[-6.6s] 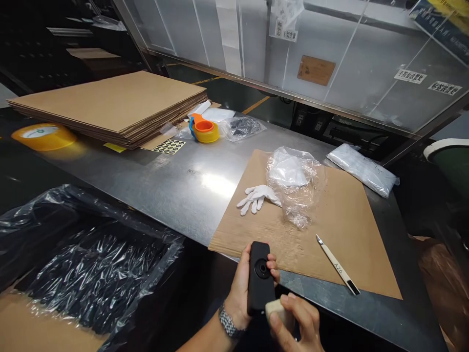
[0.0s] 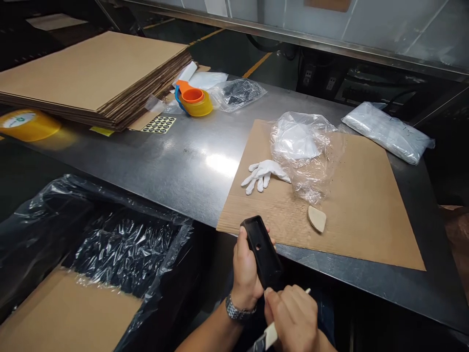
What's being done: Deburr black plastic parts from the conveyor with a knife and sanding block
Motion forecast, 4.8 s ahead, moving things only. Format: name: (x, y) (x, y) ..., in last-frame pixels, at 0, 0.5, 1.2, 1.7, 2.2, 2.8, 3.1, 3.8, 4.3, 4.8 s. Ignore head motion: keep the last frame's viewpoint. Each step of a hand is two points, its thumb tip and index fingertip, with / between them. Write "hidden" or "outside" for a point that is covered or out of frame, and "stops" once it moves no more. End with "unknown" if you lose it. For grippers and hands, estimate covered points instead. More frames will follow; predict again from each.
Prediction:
black plastic part: (262, 251) (260, 251) (259, 254) (259, 255) (259, 255) (263, 254) (267, 253) (273, 253) (284, 264) (285, 292)
cream-handled deburring knife: (278, 328) (305, 291) (300, 303) (300, 302) (304, 299) (303, 296) (302, 294) (356, 235) (364, 240) (364, 240)
left hand: (245, 224)/(268, 229) (243, 223)/(265, 224) (241, 226)/(258, 213) (242, 226)/(258, 213) (246, 224)/(263, 217) (250, 224)/(267, 217) (256, 226)/(271, 217) (268, 223)/(287, 233) (289, 237)/(301, 254) (295, 251)/(317, 289)
right hand: (271, 301)/(263, 298) (302, 292)/(292, 291) (297, 303)/(293, 280) (298, 302)/(294, 279) (303, 300)/(295, 278) (302, 293)/(303, 305) (299, 290)/(304, 309) (350, 231)/(347, 225) (275, 306)/(271, 297) (305, 249)/(298, 252)

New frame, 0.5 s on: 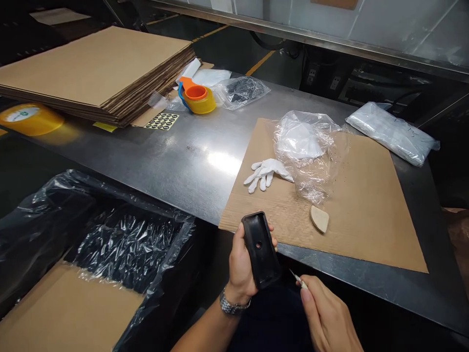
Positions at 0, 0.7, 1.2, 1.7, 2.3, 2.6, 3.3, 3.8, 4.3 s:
black plastic part: (262, 250) (260, 253) (260, 254) (261, 254) (264, 253) (268, 252) (274, 252) (285, 263) (286, 291)
cream-handled deburring knife: (308, 290) (302, 302) (303, 301) (306, 299) (305, 296) (304, 294) (359, 236) (367, 241) (367, 241)
left hand: (246, 222)/(268, 223) (244, 224)/(261, 212) (245, 225)/(260, 212) (249, 222)/(265, 216) (253, 223)/(269, 216) (259, 224)/(273, 216) (270, 222)/(290, 232) (292, 236)/(304, 254) (297, 251)/(320, 289)
right hand: (304, 292)/(294, 290) (300, 303)/(295, 280) (300, 302)/(296, 278) (305, 300)/(298, 278) (305, 292)/(305, 305) (301, 290)/(306, 309) (352, 232)/(349, 225) (278, 305)/(274, 297) (308, 249)/(301, 252)

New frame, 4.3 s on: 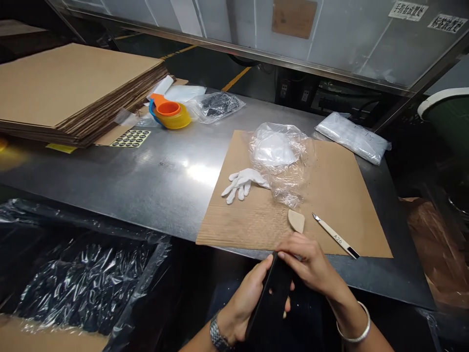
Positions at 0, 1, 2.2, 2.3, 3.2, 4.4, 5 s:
black plastic part: (271, 298) (264, 266) (265, 220) (265, 220) (265, 220) (265, 220) (272, 232)
small clear plastic bag: hidden hidden (274, 148) (275, 146) (287, 175) (245, 212) (242, 218)
left hand: (274, 255)/(295, 288) (255, 227)/(274, 247) unknown
right hand: (281, 251)/(275, 255) (275, 290)/(275, 236) (278, 151)/(278, 150) (281, 150)/(280, 153) (299, 167)/(299, 182) (258, 220)/(255, 228) (278, 243)/(276, 251)

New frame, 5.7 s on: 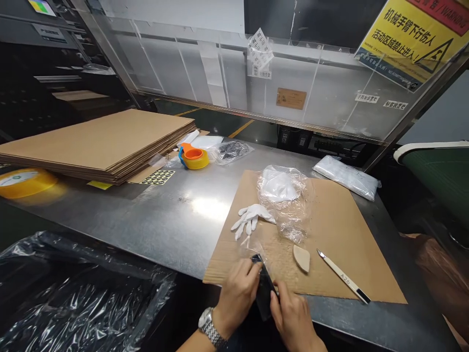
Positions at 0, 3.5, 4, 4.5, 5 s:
black plastic part: hidden outside outside (424, 241) (271, 321)
right hand: (274, 290)/(272, 287) outside outside (319, 287)/(316, 264) (337, 270)/(336, 270)

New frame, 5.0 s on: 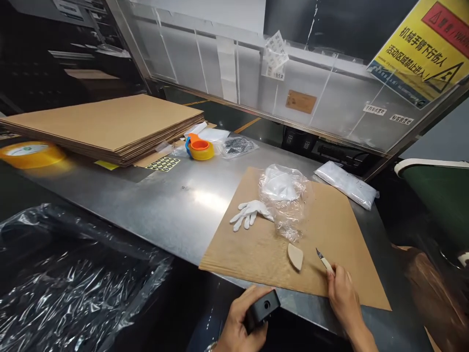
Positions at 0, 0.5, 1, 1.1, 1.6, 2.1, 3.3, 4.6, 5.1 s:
black plastic part: (262, 309) (273, 314) (268, 311) (269, 313) (278, 308) (265, 303) hidden (256, 319) (258, 329)
cream-handled deburring knife: (331, 271) (312, 313) (334, 277) (335, 277) (311, 284) (339, 266) stops
beige sanding block: (295, 256) (295, 256) (295, 256) (295, 256) (295, 256) (295, 256) (266, 335) (276, 306) (274, 316)
left hand: (268, 322)/(277, 296) (274, 326)/(288, 307) (273, 327)/(284, 307) (274, 325)/(283, 299) (278, 323)/(276, 280) (271, 316)/(266, 277) unknown
right hand: (328, 271)/(327, 271) (304, 316)/(294, 298) (326, 276)/(324, 268) (327, 276)/(322, 270) (302, 285)/(300, 270) (326, 262)/(329, 254) (277, 341)/(263, 303) (282, 325)/(277, 283) (274, 335)/(276, 296)

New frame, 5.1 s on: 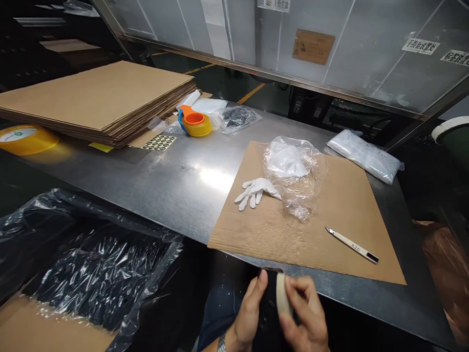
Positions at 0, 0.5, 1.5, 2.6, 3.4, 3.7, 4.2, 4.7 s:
black plastic part: (268, 306) (257, 290) (256, 284) (271, 310) (274, 299) (275, 285) (274, 298) (275, 298)
beige sanding block: (284, 301) (288, 319) (252, 339) (278, 331) (312, 247) (314, 235) stops
left hand: (263, 269)/(278, 274) (256, 249)/(277, 255) (256, 248)/(262, 239) outside/(288, 305) (283, 327)/(287, 277) (284, 306)/(281, 263) (292, 323)/(290, 276) (291, 320)/(284, 276)
right hand: (285, 318)/(286, 282) (288, 322)/(282, 301) (262, 339)/(248, 320) outside/(272, 323) (311, 251)/(307, 235) (310, 258)/(305, 241) (288, 302)/(280, 289) (287, 298)/(285, 293)

